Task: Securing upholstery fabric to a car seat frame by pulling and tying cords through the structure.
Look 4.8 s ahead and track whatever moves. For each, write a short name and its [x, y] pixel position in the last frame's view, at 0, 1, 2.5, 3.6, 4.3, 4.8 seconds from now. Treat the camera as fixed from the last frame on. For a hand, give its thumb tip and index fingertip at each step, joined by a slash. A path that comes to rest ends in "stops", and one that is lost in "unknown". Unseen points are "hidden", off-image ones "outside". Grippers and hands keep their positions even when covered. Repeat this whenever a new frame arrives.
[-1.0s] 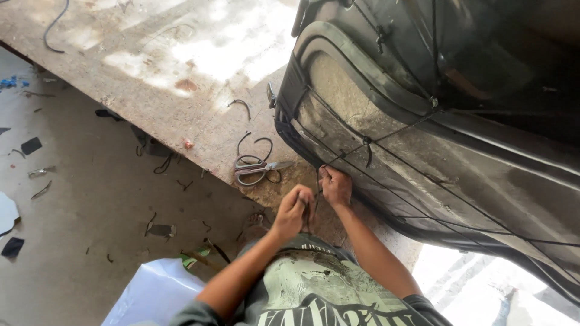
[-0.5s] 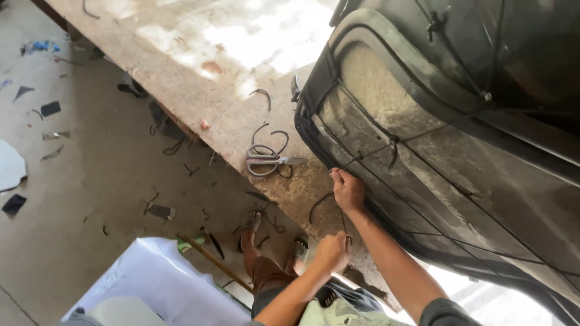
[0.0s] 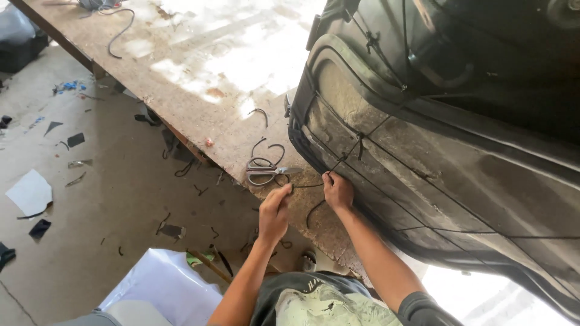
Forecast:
metal scissors: [268, 171] [268, 171] [267, 172] [303, 156] [278, 162] [252, 161]
black cord length: [307, 186] [319, 178] [321, 200] [305, 201] [286, 223] [274, 203]
left hand: [287, 197]/[292, 187] [317, 165]/[318, 164] [256, 173]/[257, 169] [291, 159]/[289, 161] [266, 169]/[264, 166] [250, 178]/[244, 169]
right hand: [324, 175]/[325, 176] [326, 176]/[325, 179] [323, 209]/[321, 207] [301, 213]/[296, 210] [299, 225]/[297, 222] [282, 206]/[283, 198]

